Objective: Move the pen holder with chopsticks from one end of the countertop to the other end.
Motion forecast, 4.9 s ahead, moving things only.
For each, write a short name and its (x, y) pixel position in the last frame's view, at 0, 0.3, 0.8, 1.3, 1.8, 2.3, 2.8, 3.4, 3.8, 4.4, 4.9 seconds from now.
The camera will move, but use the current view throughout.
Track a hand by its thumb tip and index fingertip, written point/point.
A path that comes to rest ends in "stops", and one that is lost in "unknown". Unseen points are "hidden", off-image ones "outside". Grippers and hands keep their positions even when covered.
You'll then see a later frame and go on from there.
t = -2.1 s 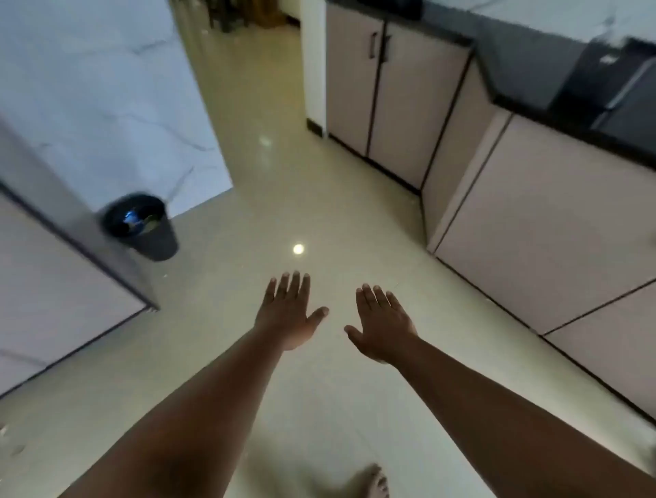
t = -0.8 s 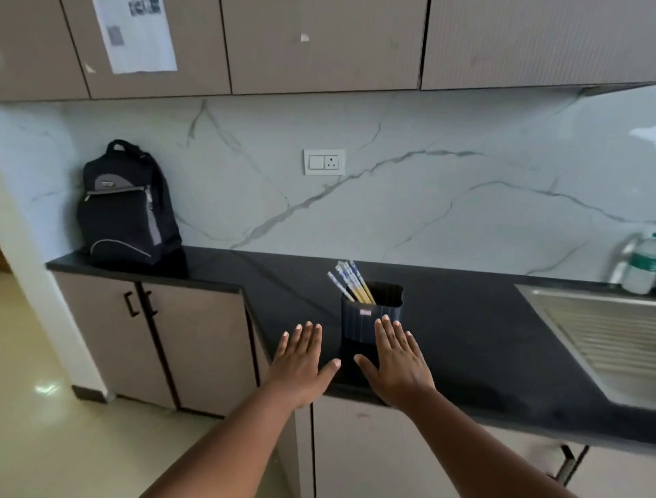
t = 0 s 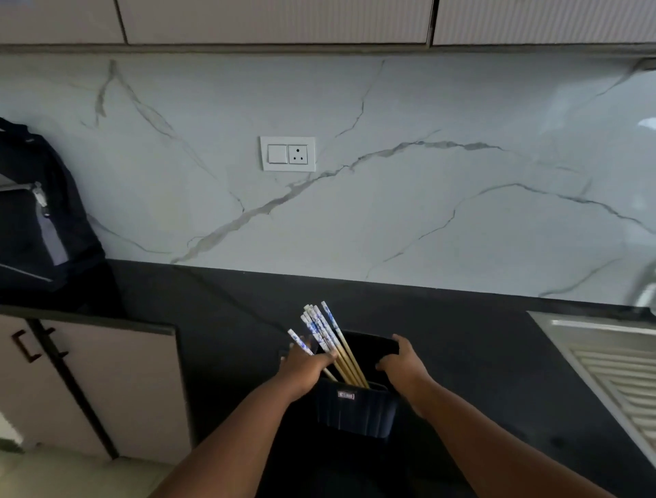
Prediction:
dark ribbed pen holder: (356, 388) (355, 384) (286, 433) hidden hidden hidden hidden hidden hidden hidden hidden
left hand: (335, 348)/(328, 337) (334, 347)/(328, 337) (264, 414)/(256, 399) unknown
right hand: (382, 363)/(394, 337) (390, 359)/(380, 338) (302, 391)/(290, 357) unknown

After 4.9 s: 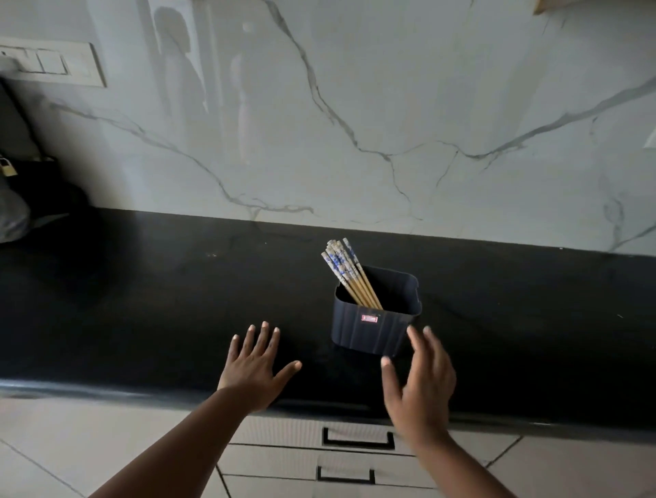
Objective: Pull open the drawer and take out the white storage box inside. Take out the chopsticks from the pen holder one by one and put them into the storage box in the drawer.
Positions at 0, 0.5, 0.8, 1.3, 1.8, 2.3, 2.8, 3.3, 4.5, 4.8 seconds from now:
beige drawer with black handle: (358, 436) (359, 435) (357, 435) (354, 447) outside (360, 495) stops
left hand: (296, 359)/(273, 324) (307, 357)/(281, 321) (308, 356)/(282, 320) (303, 349)/(286, 322) (298, 351)/(283, 322) (321, 403)/(302, 355) (295, 457)/(296, 464) (274, 459)/(276, 479) (327, 359)/(299, 324) (327, 358)/(300, 323)
right hand: (389, 359)/(408, 333) (339, 435)/(339, 427) (341, 438)/(340, 439) outside/(338, 496) outside outside outside outside (344, 291)/(349, 280) (344, 292)/(347, 277)

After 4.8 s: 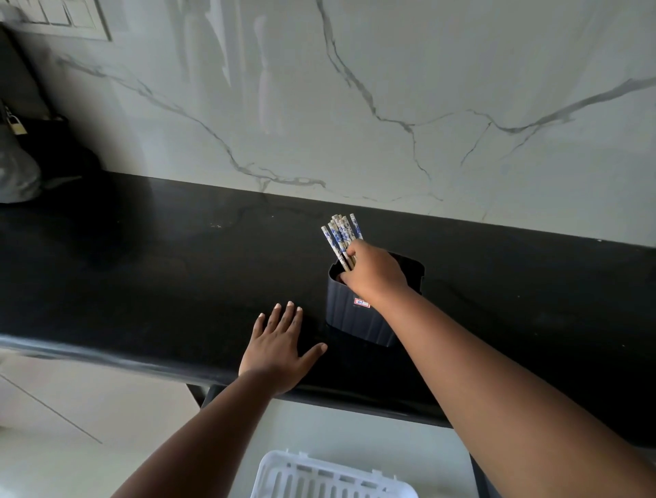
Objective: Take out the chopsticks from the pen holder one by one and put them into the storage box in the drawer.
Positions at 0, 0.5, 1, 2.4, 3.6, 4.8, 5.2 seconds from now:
pair of blue-patterned wooden chopsticks: hidden hidden (403, 173) (352, 356) outside hidden hidden
left hand: (322, 341)/(298, 301) (322, 340)/(298, 302) (324, 307)/(313, 259) (354, 277)/(352, 288) (310, 365)/(298, 326) (325, 346)/(302, 302) (324, 346)/(301, 303)
right hand: (345, 273)/(350, 257) (350, 274)/(365, 279) (388, 162)/(390, 171) (339, 360)/(341, 352) outside (347, 266)/(363, 266) (361, 267)/(364, 267)

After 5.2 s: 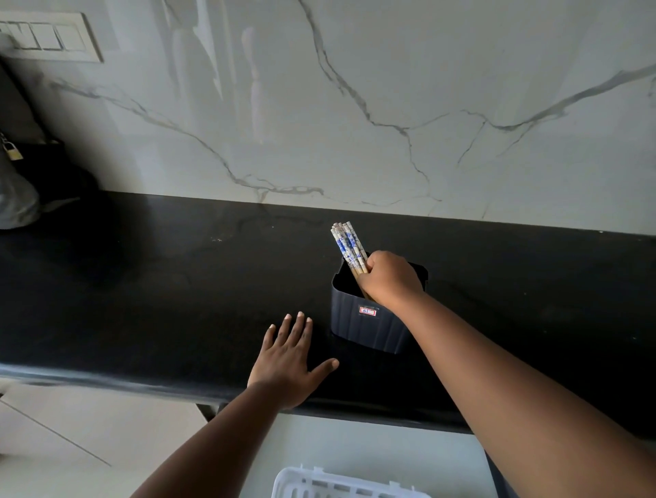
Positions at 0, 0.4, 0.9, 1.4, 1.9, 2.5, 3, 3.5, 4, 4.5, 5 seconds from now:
pair of blue-patterned wooden chopsticks: hidden (397, 231) (403, 228) (384, 247) (370, 374) outside outside outside hidden hidden hidden
left hand: (333, 357)/(307, 313) (331, 359)/(306, 316) (369, 258)/(398, 229) (400, 218)/(405, 219) (379, 283)/(367, 298) (318, 346)/(294, 312) stops
right hand: (366, 275)/(368, 275) (392, 221)/(393, 227) (406, 193)/(402, 192) (402, 258)/(397, 246) (366, 393)/(364, 381) outside outside (365, 497)/(354, 495) (372, 267)/(366, 268) (358, 269)/(363, 263) (371, 233)/(384, 248)

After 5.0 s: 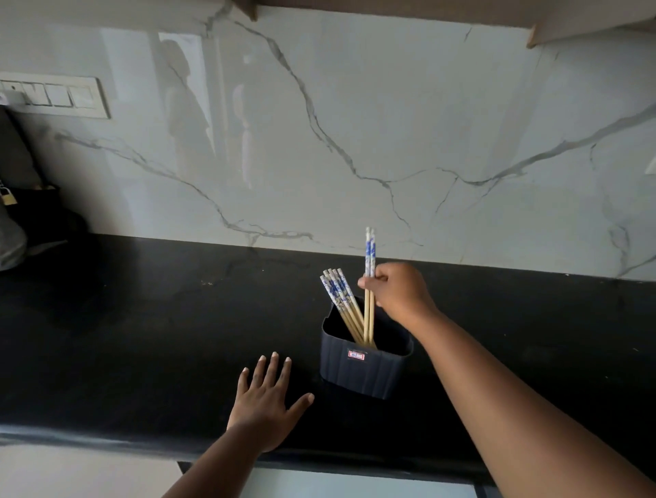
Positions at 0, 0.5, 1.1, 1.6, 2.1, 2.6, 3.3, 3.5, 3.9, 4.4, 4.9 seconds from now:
pair of blue-patterned wooden chopsticks: (370, 289) (355, 308) (331, 295) (332, 378) outside outside outside hidden hidden hidden hidden
pair of blue-patterned wooden chopsticks: hidden hidden hidden hidden hidden hidden hidden hidden hidden (356, 315) (379, 271)
left hand: (308, 393)/(284, 354) (333, 312)/(337, 272) (334, 268)/(340, 271) (343, 324)/(340, 323) (300, 407)/(284, 373) (296, 408)/(281, 366) (297, 411)/(281, 366) (296, 409)/(275, 364) (297, 411)/(278, 360) stops
right hand: (361, 280)/(373, 294) (366, 275)/(367, 282) (343, 320)/(360, 283) (325, 396)/(321, 395) outside outside outside (355, 436)/(352, 443) (371, 317)/(364, 320) (352, 323)/(358, 327) (370, 264)/(370, 268)

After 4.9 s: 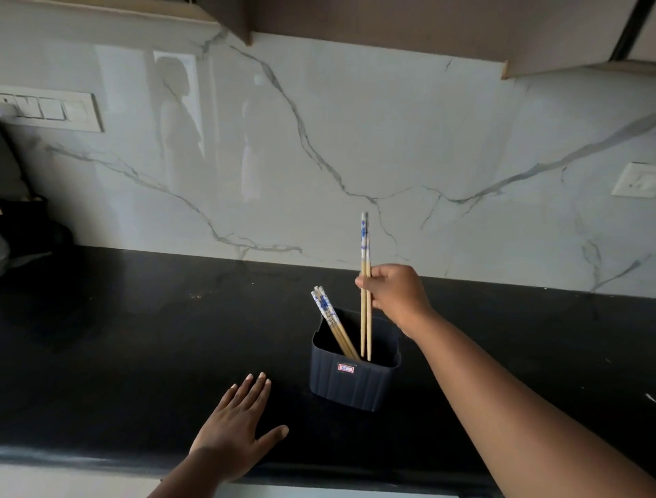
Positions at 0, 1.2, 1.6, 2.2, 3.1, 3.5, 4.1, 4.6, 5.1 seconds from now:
pair of blue-patterned wooden chopsticks: (366, 285) (330, 342) (336, 438) outside outside outside hidden hidden hidden
left hand: (286, 425)/(265, 371) (335, 281)/(334, 286) (325, 325)/(309, 352) (285, 411)/(264, 374) (286, 410)/(266, 373) (285, 411)/(265, 373) (287, 410)/(266, 364) stops
right hand: (357, 279)/(358, 282) (331, 371)/(330, 353) (333, 467)/(334, 457) outside outside outside (341, 333)/(346, 333) (340, 329)/(344, 332) (344, 336)/(350, 343)

